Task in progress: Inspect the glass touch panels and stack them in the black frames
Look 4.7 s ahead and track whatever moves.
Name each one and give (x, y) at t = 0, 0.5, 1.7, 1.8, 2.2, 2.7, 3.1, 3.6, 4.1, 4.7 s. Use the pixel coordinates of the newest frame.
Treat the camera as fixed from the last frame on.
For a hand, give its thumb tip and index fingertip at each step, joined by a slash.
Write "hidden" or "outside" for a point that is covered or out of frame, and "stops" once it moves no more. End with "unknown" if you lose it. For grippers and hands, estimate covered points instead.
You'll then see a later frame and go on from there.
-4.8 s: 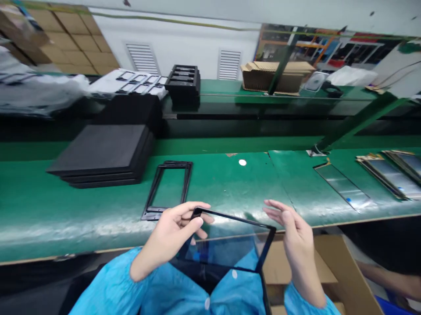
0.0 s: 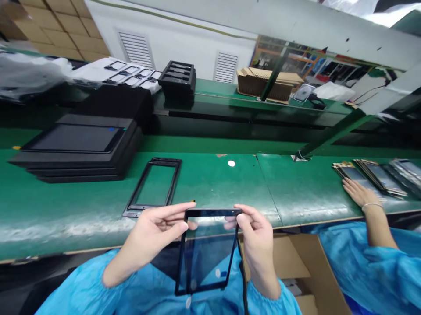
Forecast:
glass touch panel: (209, 250) (212, 249) (210, 237) (206, 241) (208, 246) (208, 244) (207, 251) (208, 260) (209, 254) (208, 234)
black plastic frame: (208, 250) (212, 249) (210, 238) (207, 242) (208, 247) (208, 245) (205, 253) (206, 263) (206, 255) (207, 235)
left hand: (191, 222)/(195, 205) (201, 233)/(211, 209) (188, 215)/(193, 200) (196, 218)/(204, 211) (204, 225)/(215, 218) (205, 217)/(209, 213) (202, 223)/(207, 213) (202, 220)/(203, 219) (195, 222)/(199, 212) (184, 213)/(185, 204)
right hand: (238, 211)/(233, 207) (222, 220)/(221, 214) (243, 221)/(239, 217) (242, 222)/(238, 218) (236, 224)/(233, 219) (244, 213)/(233, 225) (243, 212)/(232, 229) (237, 217)/(229, 236) (225, 224)/(223, 216) (250, 218)/(243, 207)

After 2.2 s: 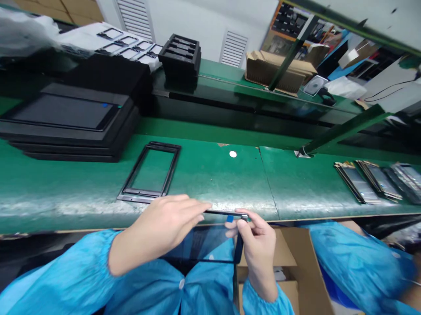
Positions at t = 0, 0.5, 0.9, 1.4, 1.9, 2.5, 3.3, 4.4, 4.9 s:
glass touch panel: (204, 236) (206, 234) (206, 240) (207, 250) (211, 244) (206, 223) (189, 239) (194, 234) (196, 221)
black plastic frame: (204, 236) (206, 234) (206, 240) (207, 250) (211, 244) (206, 223) (189, 239) (194, 234) (196, 221)
left hand: (202, 215)/(213, 209) (203, 207)/(207, 203) (200, 213)/(204, 203) (199, 210)/(201, 209) (192, 212)/(197, 202) (181, 201)/(182, 192) (196, 219)/(209, 207) (178, 208)/(183, 192) (171, 199)/(170, 191)
right hand: (235, 216)/(231, 211) (244, 205)/(231, 216) (243, 205)/(230, 221) (237, 209)/(226, 227) (223, 215)/(222, 207) (249, 210)/(242, 199) (219, 220)/(215, 209) (217, 211)/(216, 194) (239, 207)/(237, 196)

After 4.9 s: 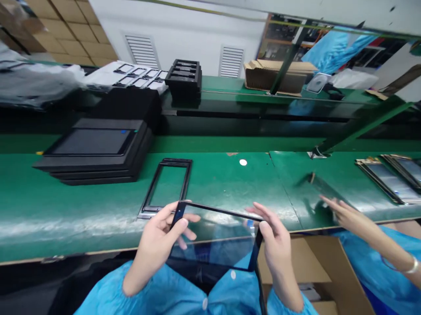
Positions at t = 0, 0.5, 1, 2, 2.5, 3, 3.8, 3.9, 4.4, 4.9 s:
glass touch panel: (216, 237) (213, 239) (206, 239) (105, 117) stops
black plastic frame: (216, 237) (213, 239) (206, 239) (105, 117) stops
glass touch panel: (332, 194) (332, 194) (332, 194) (332, 194) (287, 211) (290, 244) (234, 249) (232, 260) (228, 250) (226, 246)
black plastic frame: (166, 188) (166, 188) (166, 188) (166, 188) (157, 193) (199, 214) (226, 239) (227, 237) stops
left hand: (189, 215)/(186, 206) (190, 215)/(188, 193) (195, 213)/(202, 202) (101, 113)/(98, 109) (164, 162)/(162, 159) (187, 182)/(188, 166) (209, 216)/(210, 198) (209, 217)/(210, 199) (208, 215)/(208, 196) (206, 214)/(206, 194)
right hand: (257, 218)/(253, 206) (248, 223)/(247, 217) (239, 218)/(240, 212) (251, 200)/(249, 195) (270, 227)/(273, 210) (290, 236)/(290, 229) (244, 231)/(252, 210) (244, 231)/(252, 210) (241, 232)/(250, 210) (240, 231)/(249, 211)

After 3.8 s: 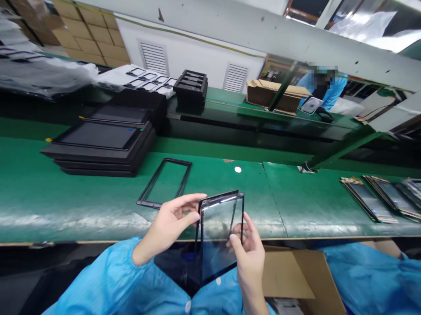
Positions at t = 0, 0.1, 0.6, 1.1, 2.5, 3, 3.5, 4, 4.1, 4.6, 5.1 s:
glass touch panel: (222, 238) (220, 237) (218, 233) (217, 231) (216, 234) (221, 232) (216, 239) (217, 237) (216, 237) (217, 241) (220, 239)
black plastic frame: (216, 234) (217, 235) (218, 235) (217, 234) (212, 239) (215, 238) (214, 245) (214, 243) (213, 242) (213, 245) (217, 242)
left hand: (203, 212)/(205, 197) (203, 213)/(205, 197) (202, 211)/(203, 196) (200, 211)/(201, 194) (202, 221)/(206, 209) (196, 217)/(190, 207) (209, 225)/(215, 222) (213, 226)/(223, 222) (210, 218)/(215, 215) (203, 219)/(206, 216) (205, 226)/(209, 213)
right hand: (233, 231)/(243, 214) (233, 232)/(242, 214) (231, 232)/(241, 214) (230, 232)/(240, 215) (246, 221)/(235, 225) (258, 222)/(247, 238) (244, 232)/(240, 230) (237, 229)/(227, 218) (243, 221)/(231, 215) (243, 216)/(232, 231) (248, 217)/(238, 215)

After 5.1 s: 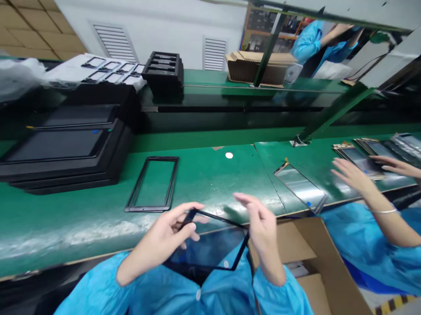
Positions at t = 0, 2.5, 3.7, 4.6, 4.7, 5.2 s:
glass touch panel: (209, 241) (96, 95) stops
black plastic frame: (209, 241) (96, 95) stops
glass touch panel: (301, 187) hidden (219, 235) (213, 234) (214, 235) (216, 254)
black plastic frame: (153, 184) (155, 186) (218, 227) (218, 230) (218, 231) (218, 250)
left hand: (198, 222)/(202, 207) (157, 158)/(155, 152) (193, 210)/(197, 191) (195, 210)/(196, 192) (195, 214)/(197, 197) (196, 224)/(199, 207)

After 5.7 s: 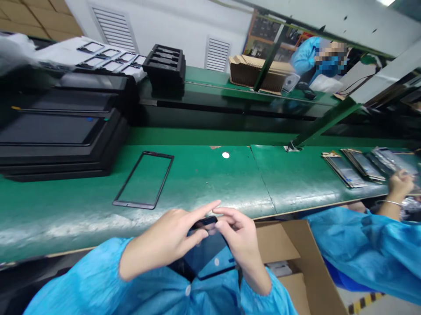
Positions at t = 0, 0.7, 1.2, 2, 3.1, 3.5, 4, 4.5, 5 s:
glass touch panel: (207, 248) (206, 230) (204, 239) (204, 249) (206, 225) (212, 207) (28, 121) (20, 127) (20, 127)
black plastic frame: (207, 248) (206, 230) (204, 239) (204, 249) (206, 225) (212, 207) (28, 121) (20, 127) (20, 127)
glass touch panel: hidden hidden hidden hidden (292, 186) (292, 186) (292, 186) (288, 181) (254, 211)
black plastic frame: (144, 179) (144, 179) (144, 179) (144, 179) (144, 179) (144, 179) (144, 179) (144, 179) (160, 185)
left hand: (204, 232)/(218, 202) (183, 209)/(177, 198) (199, 218)/(208, 215) (200, 211)/(203, 198) (193, 208)/(199, 192) (175, 200)/(157, 169) (7, 145)/(28, 131) (95, 156)/(109, 148) (152, 161)/(153, 155)
right hand: (219, 218)/(213, 212) (253, 207)/(240, 220) (234, 219)/(230, 216) (239, 207)/(226, 219) (235, 212)/(233, 209) (242, 205)/(243, 197) (223, 199)/(221, 187) (271, 188)/(278, 176) (256, 224)/(246, 219)

